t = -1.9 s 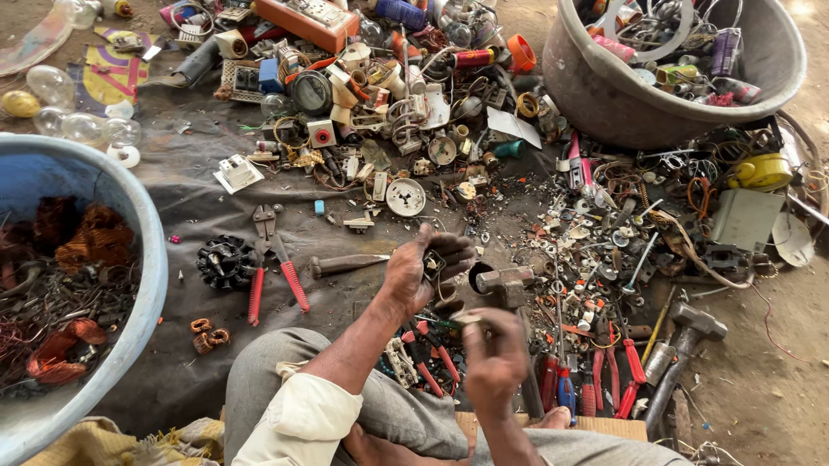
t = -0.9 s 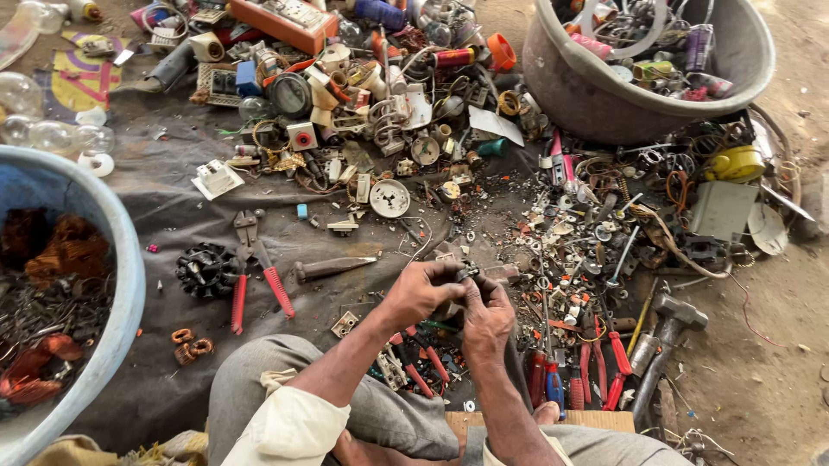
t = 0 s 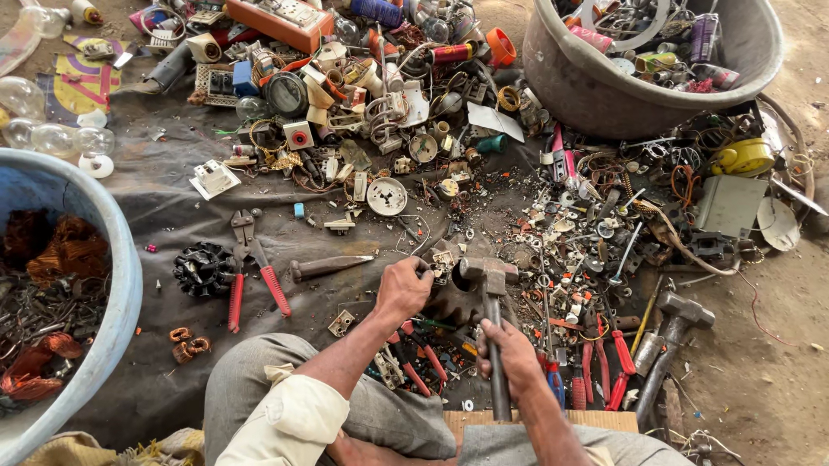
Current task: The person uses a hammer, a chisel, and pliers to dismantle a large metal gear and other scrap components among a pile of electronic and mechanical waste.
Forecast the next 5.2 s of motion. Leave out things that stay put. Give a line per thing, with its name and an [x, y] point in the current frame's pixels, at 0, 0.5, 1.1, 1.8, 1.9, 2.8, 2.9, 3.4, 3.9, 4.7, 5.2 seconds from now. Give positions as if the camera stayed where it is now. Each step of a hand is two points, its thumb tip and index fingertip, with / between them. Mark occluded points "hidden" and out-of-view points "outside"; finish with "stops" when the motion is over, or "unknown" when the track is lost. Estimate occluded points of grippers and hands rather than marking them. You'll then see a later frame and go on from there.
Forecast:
small steel hammer with metal handle: [492, 311] [480, 301] [494, 303] [482, 302] [487, 307] [485, 310] [470, 302] [471, 305] [476, 308] [493, 312] [494, 322]
small dark metal scrap component: [425, 269] [421, 268] [420, 270] [423, 272] [420, 273] [422, 269] [423, 269] [425, 269] [433, 275] [431, 273] [408, 259]
left hand: [430, 271]/[428, 273] [426, 269]/[425, 276] [424, 272]/[422, 280] [424, 274]/[421, 279] [424, 276]/[422, 282] [424, 273]/[424, 278] [424, 271]/[423, 275] [426, 273]/[425, 268] [423, 285]/[432, 267] [432, 289]/[428, 264] [420, 256]/[414, 268]
right hand: [484, 321]/[481, 329] [477, 336]/[495, 314] [487, 337]/[507, 314] [480, 333]/[501, 306] [481, 338]/[505, 312] [477, 334]/[498, 310] [472, 326]/[485, 308] [466, 338]/[490, 311] [470, 334]/[493, 308] [482, 336]/[486, 320] [473, 343]/[484, 348]

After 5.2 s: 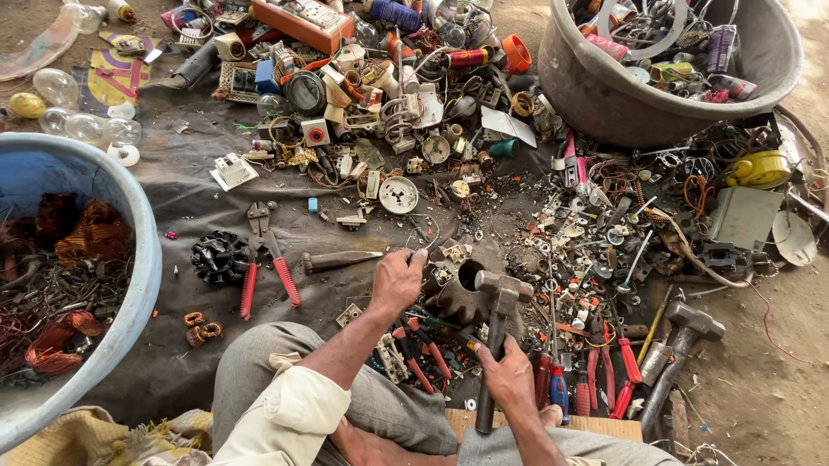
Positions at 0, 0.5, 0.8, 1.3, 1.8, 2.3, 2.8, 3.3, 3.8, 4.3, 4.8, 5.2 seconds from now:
small steel hammer with metal handle: [497, 324] [494, 327] [496, 325] [495, 323] [501, 303] [471, 302] [513, 332] [511, 338] [516, 352] stops
small dark metal scrap component: [416, 259] [448, 268] [444, 267] [441, 274] [374, 233] [391, 235] [450, 319] [446, 317] [476, 333] [474, 340] [463, 335] [451, 335]
left hand: [428, 257]/[422, 268] [452, 286]/[452, 256] [452, 283]/[449, 252] [451, 289]/[434, 269] [392, 223]/[388, 231] [404, 230]/[401, 234] [442, 328]/[455, 322] [447, 333]/[451, 322] [472, 330]/[468, 330] [470, 347]/[465, 324] [460, 327]/[454, 322] [438, 289]/[423, 301]
right hand: [478, 346]/[489, 351] [470, 348]/[493, 350] [471, 349]/[495, 352] [482, 331]/[481, 339] [495, 331]/[496, 322] [477, 319]/[477, 323] [509, 334]/[510, 342] [490, 340]/[510, 321] [469, 345]/[467, 325] [474, 337]/[475, 318] [469, 349]/[471, 316] [462, 337]/[450, 332]

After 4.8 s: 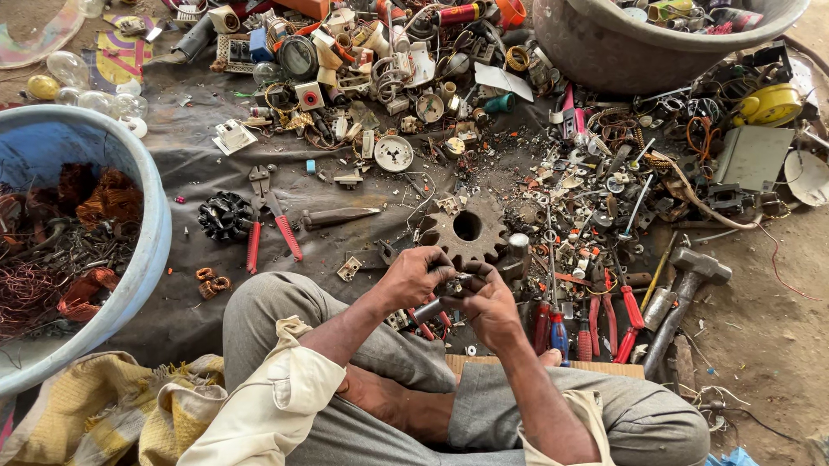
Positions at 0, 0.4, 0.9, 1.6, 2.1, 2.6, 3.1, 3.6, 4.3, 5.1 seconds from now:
small steel hammer with metal handle: [503, 273] [503, 273] [503, 273] [503, 273] [503, 273] [480, 274] [498, 277] [462, 249] [480, 250] [489, 269]
small dark metal scrap component: [459, 282] [447, 285] [465, 295] [531, 278] [465, 256] [437, 234] [431, 236] stops
left hand: [455, 274]/[449, 271] [433, 241]/[420, 253] [448, 252]/[428, 264] [455, 259]/[451, 261] [459, 274]/[455, 259] [441, 250]/[428, 226] [438, 252]/[426, 227] [437, 249]/[432, 225] [437, 251]/[435, 225] [430, 236]/[432, 234]
right hand: [465, 295]/[466, 265] [458, 286]/[448, 283] [469, 273]/[454, 272] [563, 262]/[546, 251] [501, 251]/[471, 242] [474, 284]/[498, 285] [494, 292]/[497, 296] [469, 264]/[467, 270] [481, 274]/[485, 273] [482, 283]/[481, 293]

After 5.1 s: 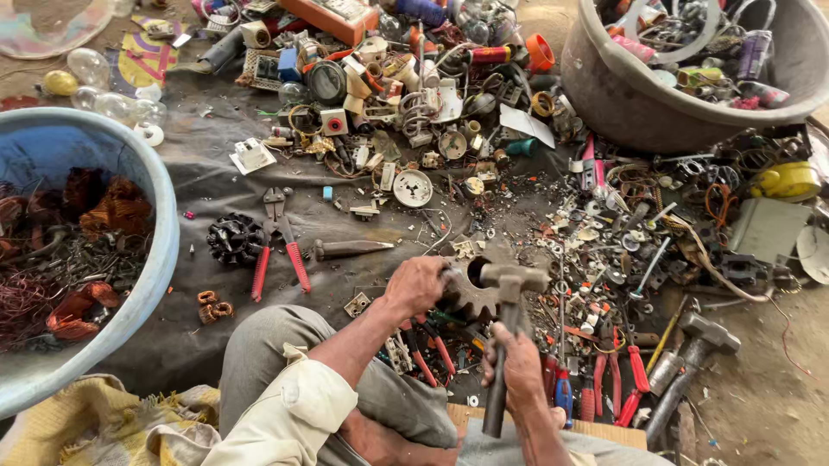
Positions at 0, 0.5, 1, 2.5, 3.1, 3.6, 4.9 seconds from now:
small steel hammer with metal handle: [508, 315] [511, 334] [518, 324] stops
pliers with red and black handles: [422, 343] [422, 343] [422, 343] [422, 343] [422, 343] [422, 343] [453, 326]
small dark metal scrap component: [446, 273] [462, 296] [473, 326] [481, 361] [477, 343] [483, 327] [408, 275]
left hand: [448, 272]/[448, 269] [467, 287]/[473, 298] [474, 318]/[470, 326] [480, 345]/[481, 337] [450, 302]/[451, 303] [465, 326]/[465, 325] [411, 283]/[412, 269]
right hand: [498, 327]/[495, 335] [496, 330]/[515, 318] [486, 337]/[476, 325] [491, 339]/[481, 350] [487, 337]/[471, 332] [495, 322]/[486, 314] [444, 376]/[437, 348]

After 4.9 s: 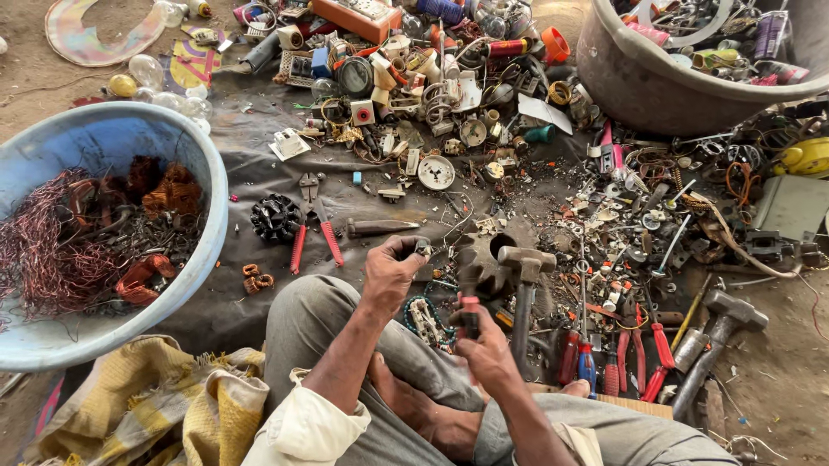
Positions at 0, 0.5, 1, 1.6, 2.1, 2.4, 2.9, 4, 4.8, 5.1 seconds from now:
pliers with red and black handles: [469, 306] [457, 308] [465, 306] [495, 293] [485, 294] [478, 298] [475, 298] [465, 310] [471, 305] [469, 304]
small dark metal scrap component: [422, 249] [427, 255] [439, 270] [406, 253] hidden hidden hidden [427, 249] [447, 250] [447, 250]
left hand: [425, 255]/[426, 243] [430, 259]/[434, 250] [430, 264]/[435, 260] [382, 223]/[419, 234] [211, 191]/[162, 165] [426, 243]/[429, 230] [425, 231]/[425, 254] [438, 232]/[437, 253] [441, 240]/[448, 253] [445, 242]/[454, 250]
right hand: [459, 344]/[452, 319] [456, 345]/[448, 313] [460, 339]/[460, 323] [480, 331]/[476, 310] [470, 333]/[466, 313] [468, 334]/[460, 318] [470, 331]/[464, 306] [458, 346]/[453, 334] [464, 328]/[462, 316] [459, 328]/[456, 318]

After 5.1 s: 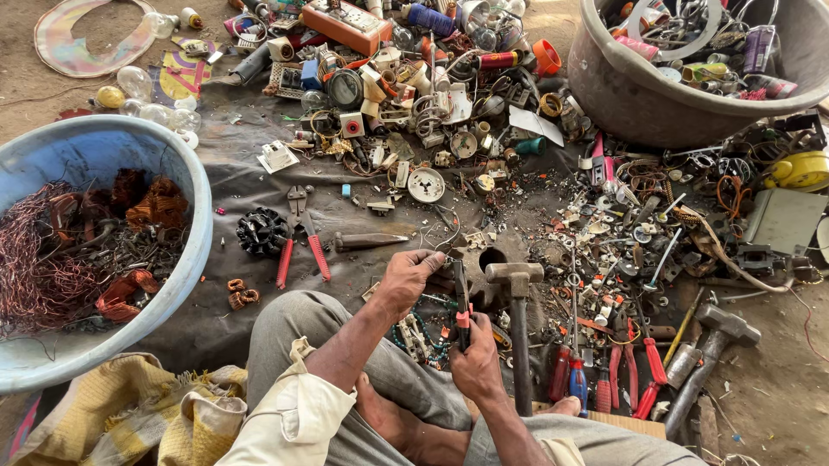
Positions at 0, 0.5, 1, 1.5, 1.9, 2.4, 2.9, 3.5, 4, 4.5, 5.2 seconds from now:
pliers with red and black handles: [464, 317] [470, 310] [469, 308] [465, 312] [463, 310] [463, 315] [466, 314] [493, 305] [480, 302] [474, 307] [463, 336]
small dark metal scrap component: [443, 261] [448, 279] [443, 270] [430, 265] [427, 259] [432, 257] [451, 269] [400, 238] [423, 245] [450, 252] [414, 265]
left hand: [441, 254]/[450, 261] [452, 281]/[451, 279] [439, 261]/[442, 263] [438, 263]/[435, 270] [434, 260]/[430, 267] [439, 255]/[432, 256] [455, 271]/[448, 266] [413, 234]/[416, 246] [437, 250]/[442, 246] [445, 254]/[451, 251] [412, 255]/[412, 256]
right hand: [455, 341]/[452, 330] [466, 330]/[466, 315] [464, 333]/[468, 319] [462, 339]/[464, 323] [457, 337]/[461, 324] [460, 352]/[450, 329] [461, 345]/[456, 333] [479, 339]/[476, 333] [469, 337]/[466, 331] [469, 348]/[462, 318] [467, 375]/[468, 347]

